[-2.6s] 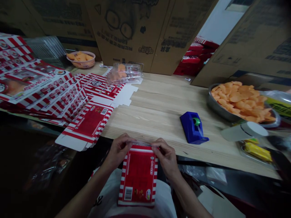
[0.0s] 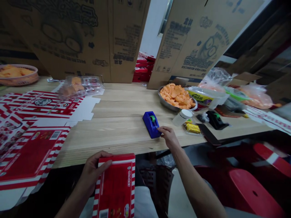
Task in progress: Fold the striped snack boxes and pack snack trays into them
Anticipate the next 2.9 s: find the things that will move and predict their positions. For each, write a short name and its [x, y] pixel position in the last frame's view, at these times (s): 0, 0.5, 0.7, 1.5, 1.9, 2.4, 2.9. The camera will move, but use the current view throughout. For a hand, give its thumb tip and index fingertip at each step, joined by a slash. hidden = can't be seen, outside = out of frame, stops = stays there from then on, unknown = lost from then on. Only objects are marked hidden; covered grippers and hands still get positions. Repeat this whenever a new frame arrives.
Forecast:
red-and-white striped snack box: [115, 187] [115, 190] [116, 186] [105, 196] [107, 200] [98, 173] hidden
left hand: [112, 159]/[110, 157] [114, 158]/[112, 155] [114, 155]/[112, 153] [119, 161]/[117, 159] [117, 171]/[117, 167] [84, 183]/[97, 172] unknown
right hand: [157, 128]/[158, 130] [160, 136]/[162, 139] [160, 137]/[162, 139] [123, 161]/[126, 158] [122, 171]/[118, 172] [112, 156]/[115, 159] [92, 136]/[94, 137]

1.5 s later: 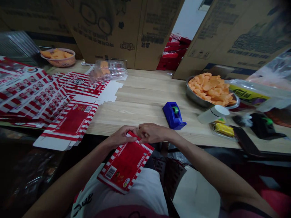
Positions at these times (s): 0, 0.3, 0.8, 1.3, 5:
red-and-white striped snack box: [126, 162] [128, 165] [126, 144] hidden outside
red-and-white striped snack box: [72, 121] [72, 121] [72, 121] [72, 121] [119, 140]
left hand: [139, 139]/[137, 138] [137, 146]/[136, 144] [110, 148]/[118, 144] unknown
right hand: [141, 141]/[144, 139] [142, 148]/[136, 149] [135, 132]/[136, 136] [117, 113]/[118, 115] unknown

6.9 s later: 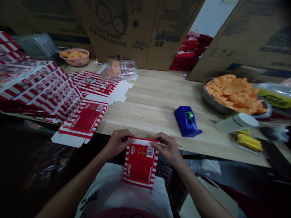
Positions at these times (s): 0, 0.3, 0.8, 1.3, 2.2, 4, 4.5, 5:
red-and-white striped snack box: [140, 163] [141, 163] [143, 164] [131, 148] [125, 154] hidden hidden [133, 127]
clear wrapped snack tray: [120, 68] [120, 68] [120, 68] [120, 68] [120, 68] hidden [128, 75] [155, 92]
left hand: [134, 139]/[136, 139] [135, 136]/[134, 140] [136, 143]/[136, 142] [132, 121]/[130, 119] [142, 125]/[140, 126] unknown
right hand: [150, 142]/[152, 142] [151, 139]/[154, 143] [154, 148]/[153, 144] [197, 125]/[197, 128] [191, 136]/[189, 139] unknown

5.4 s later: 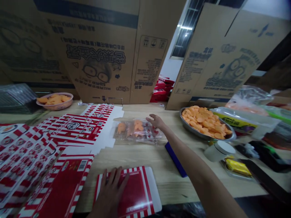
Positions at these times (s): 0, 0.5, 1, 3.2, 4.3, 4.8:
clear wrapped snack tray: [143, 130] [143, 131] [141, 131] [144, 132] [141, 131] [144, 137]
left hand: [120, 196]/[128, 175] [141, 140]/[141, 129] [142, 134]/[140, 126] [146, 139]/[144, 128] [141, 142]/[144, 127] [144, 157]/[144, 136]
right hand: [146, 118]/[148, 116] [143, 139]/[146, 131] [146, 132]/[146, 127] [254, 157]/[252, 160] [155, 127]/[155, 129] [155, 143]/[156, 147]

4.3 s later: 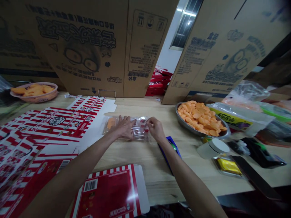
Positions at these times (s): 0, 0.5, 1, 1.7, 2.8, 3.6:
clear wrapped snack tray: [132, 128] [134, 134] [141, 163] stops
clear wrapped snack tray: hidden hidden [137, 130] [135, 129] [129, 128] [134, 134]
left hand: [132, 140]/[135, 123] [133, 155]/[134, 133] [139, 137]/[136, 123] [131, 143]/[132, 122] [129, 136]/[130, 137] [131, 143]/[132, 126]
right hand: [147, 123]/[147, 125] [146, 140]/[147, 144] [151, 124]/[150, 127] [144, 121]/[143, 122] [169, 123]/[168, 125] [142, 128]/[140, 129]

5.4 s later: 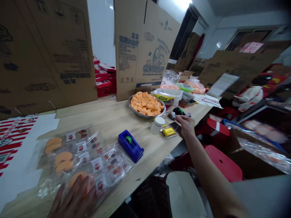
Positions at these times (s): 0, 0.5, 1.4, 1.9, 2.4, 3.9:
clear wrapped snack tray: hidden [98, 179] [96, 175] [100, 172] hidden hidden
clear wrapped snack tray: [78, 157] [78, 157] [78, 157] [73, 157] [85, 157] [86, 149]
right hand: [173, 115]/[174, 118] [163, 122]/[163, 121] [82, 175]/[84, 169] [80, 141]/[79, 144] [93, 139]/[93, 138] unknown

